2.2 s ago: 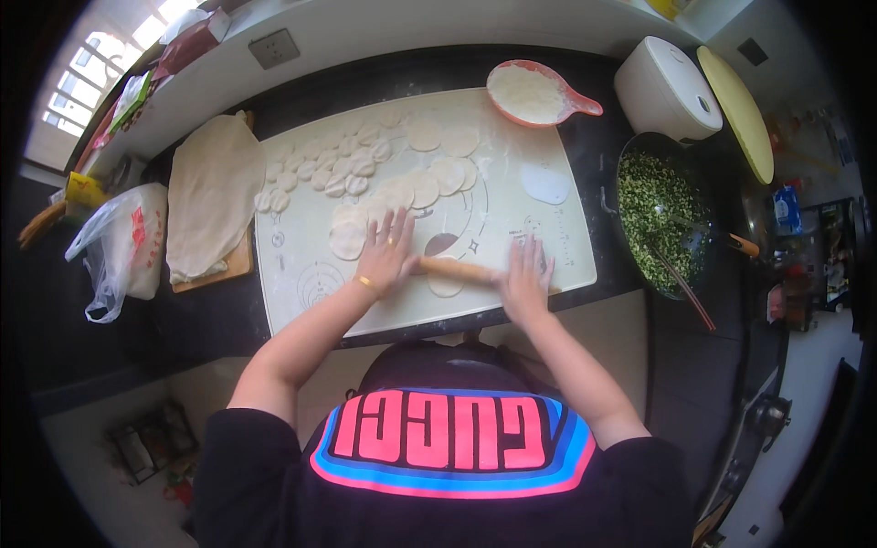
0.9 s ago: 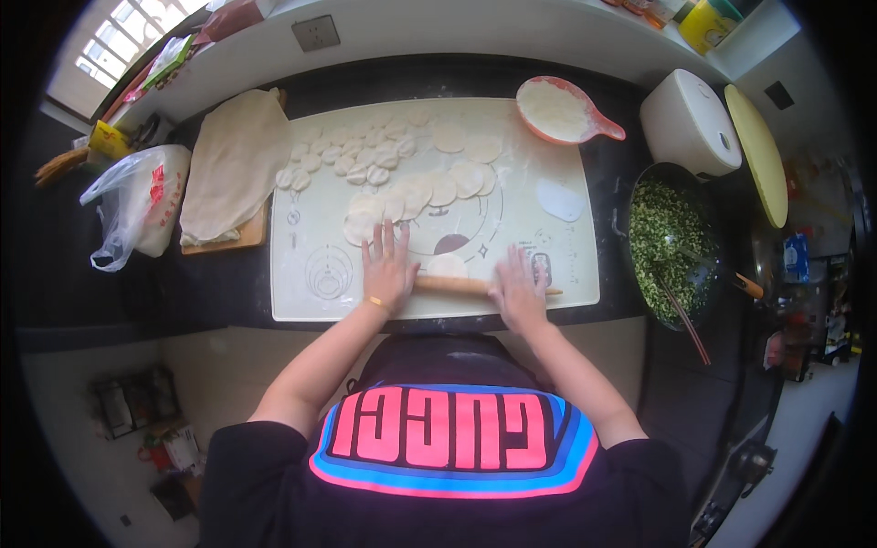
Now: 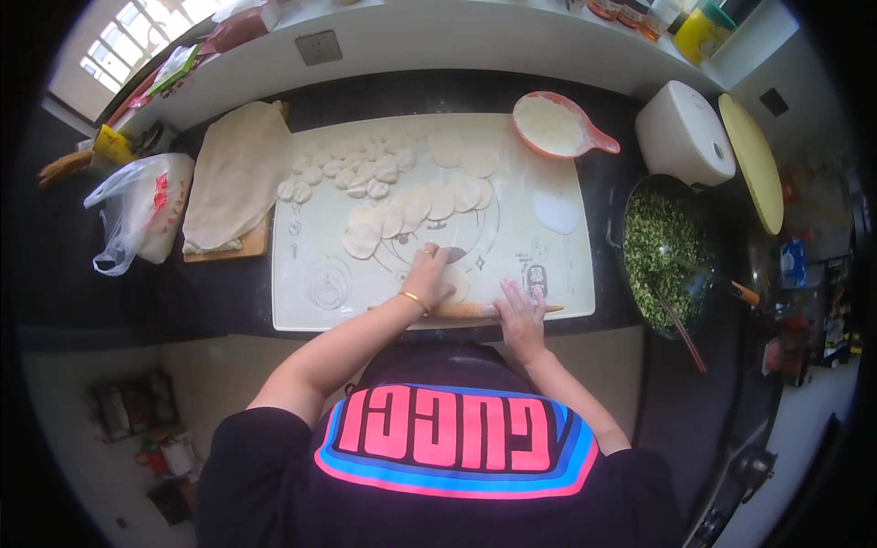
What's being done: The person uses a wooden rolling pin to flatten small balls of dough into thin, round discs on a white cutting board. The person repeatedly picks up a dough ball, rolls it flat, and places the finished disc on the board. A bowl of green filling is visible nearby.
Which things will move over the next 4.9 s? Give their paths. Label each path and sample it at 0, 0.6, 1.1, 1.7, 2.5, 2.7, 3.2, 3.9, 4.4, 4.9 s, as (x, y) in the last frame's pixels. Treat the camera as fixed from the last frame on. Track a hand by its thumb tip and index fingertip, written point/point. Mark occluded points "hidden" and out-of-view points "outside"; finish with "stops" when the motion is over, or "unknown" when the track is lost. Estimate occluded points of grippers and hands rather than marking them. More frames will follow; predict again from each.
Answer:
wooden rolling pin: (469, 311) (454, 296) (461, 296) (486, 318) (471, 288) (468, 270) (469, 277) (472, 292) (475, 269) (475, 273)
round piece of dough: (449, 284) (342, 247) (335, 246) (327, 244) stops
round piece of dough: hidden hidden hidden (455, 257) (457, 280) stops
left hand: (450, 285)/(449, 253) (342, 236)/(336, 234) (353, 177)/(346, 172) (445, 296)/(454, 259) (417, 285)/(403, 249) (415, 258)/(399, 224) (417, 266)/(404, 233) (420, 279)/(418, 243) (420, 256)/(409, 218) (416, 270)/(409, 230)
right hand: (499, 314)/(498, 303) (493, 305)/(493, 286) (499, 307)/(499, 289) (525, 320)/(525, 304) (503, 291)/(505, 266) (496, 274)/(506, 240) (491, 279)/(504, 249) (498, 304)/(509, 281) (492, 275)/(517, 240) (493, 273)/(517, 240)

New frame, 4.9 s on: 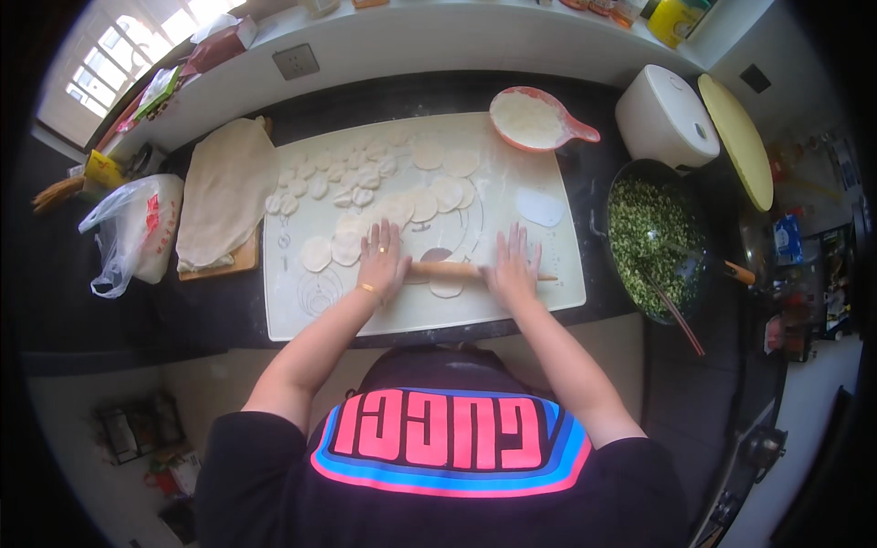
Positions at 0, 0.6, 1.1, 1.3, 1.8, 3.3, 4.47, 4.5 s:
wooden rolling pin: (463, 273) (465, 271) (470, 299) (473, 308) (469, 282) (463, 310) (453, 313) (453, 312)
round piece of dough: (447, 284) (447, 284) (452, 276) (452, 286) (449, 290) (428, 290) stops
left hand: (406, 273)/(395, 235) (412, 261)/(398, 225) (456, 268)/(458, 253) (435, 282)/(433, 270) (413, 267)/(400, 234) (423, 284)/(417, 282) (427, 290)/(423, 274) (426, 288)/(421, 276)
right hand: (481, 271)/(503, 237) (486, 266)/(509, 235) (488, 309)/(493, 292) (497, 318)/(500, 301) (481, 284)/(501, 251) (491, 311)/(489, 296) (477, 318)/(473, 303) (477, 318)/(473, 303)

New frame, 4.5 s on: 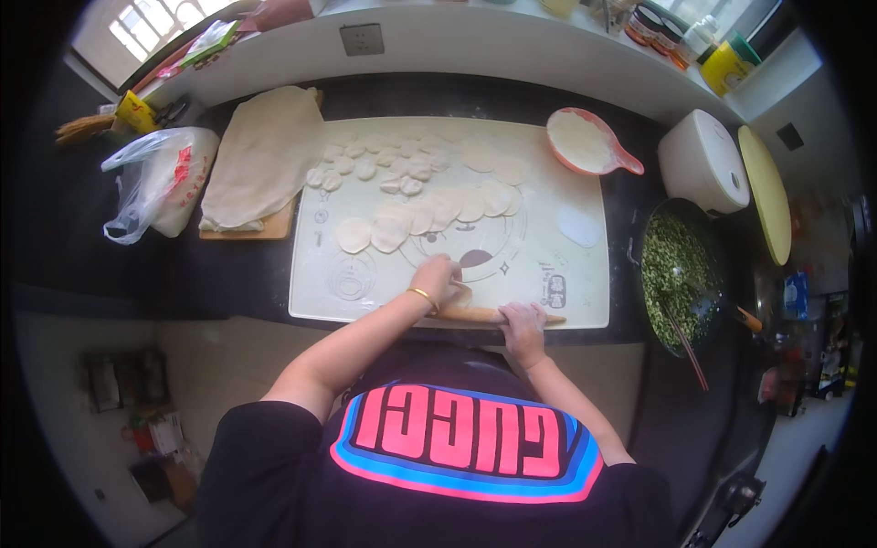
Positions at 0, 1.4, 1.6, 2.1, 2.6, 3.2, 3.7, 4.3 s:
wooden rolling pin: (480, 315) (496, 322) (503, 317) (492, 271) (492, 278) (494, 283) (501, 297) (493, 272)
round piece of dough: (455, 292) (357, 233) stops
left hand: (458, 287)/(454, 274) (476, 301)/(492, 271) (483, 300)/(484, 265) (450, 275)/(436, 239) (446, 280)/(436, 244) (472, 264)/(464, 236) (449, 290)/(437, 265) (438, 256)/(422, 220)
right hand: (502, 324)/(502, 309) (524, 328)/(522, 314) (529, 322)/(529, 306) (511, 275)/(525, 239) (513, 279)/(529, 243) (523, 299)/(525, 280) (531, 309)/(533, 290) (512, 269)/(532, 234)

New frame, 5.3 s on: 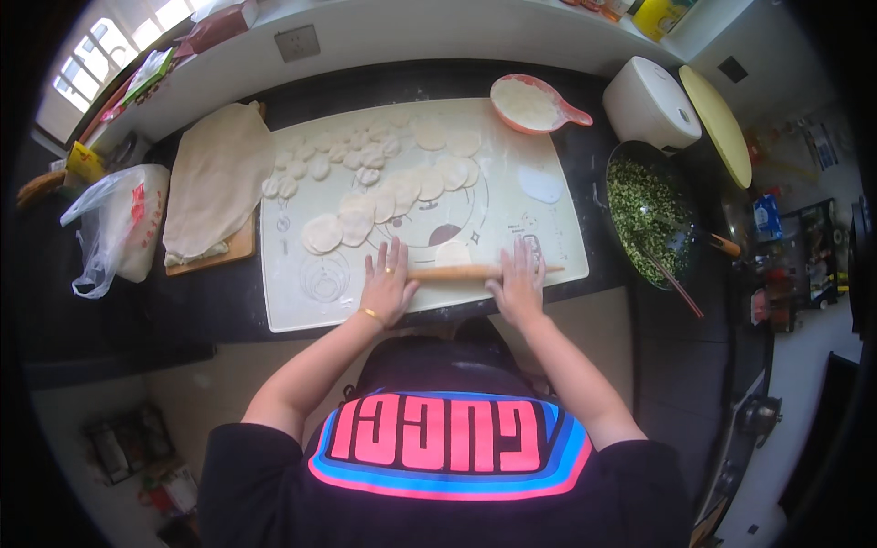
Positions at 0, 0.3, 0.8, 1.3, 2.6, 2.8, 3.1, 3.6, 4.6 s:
wooden rolling pin: (467, 271) (464, 244) (479, 283) (456, 251) (474, 280) (474, 282) (476, 284) (477, 282) (477, 274)
round piece of dough: (451, 259) (451, 259) (450, 262) (441, 265) (347, 226) (309, 205) stops
round piece of dough: hidden hidden hidden hidden (287, 188) (287, 188) (283, 188) (370, 181) hidden
right hand: (487, 283)/(506, 250) (482, 229)/(503, 202) (499, 291)/(502, 270) (468, 245)/(472, 225) (505, 284)/(503, 264) (506, 286)/(503, 265) (507, 289)/(505, 267) (504, 288)/(502, 265) (503, 279)/(499, 258)

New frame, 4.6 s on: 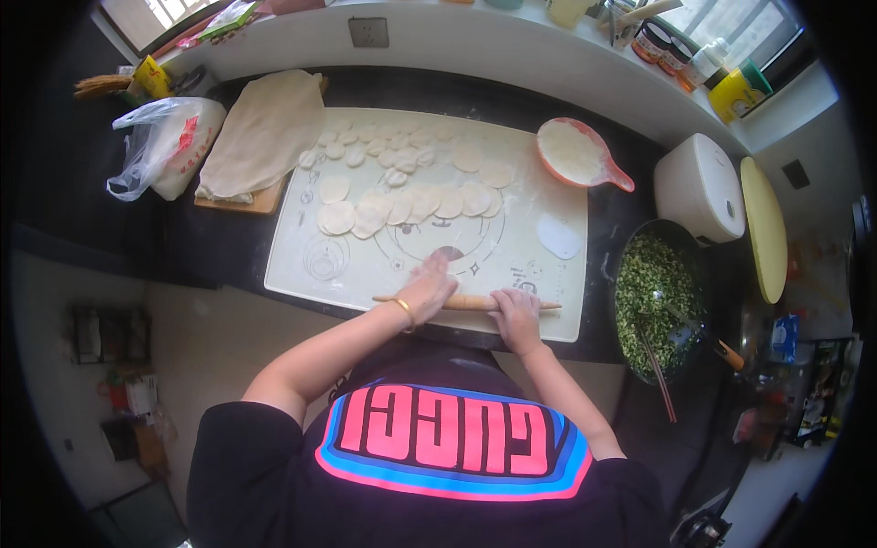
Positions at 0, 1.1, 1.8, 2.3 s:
wooden rolling pin: (469, 301) (458, 270) (463, 302) (455, 293)
left hand: (450, 285)/(440, 255) (409, 258)/(396, 223) (422, 286)/(415, 261) (405, 276)/(396, 237)
right hand: (492, 315)/(495, 294) (480, 271)/(502, 241) (496, 324)/(502, 304) (478, 304)/(497, 271)

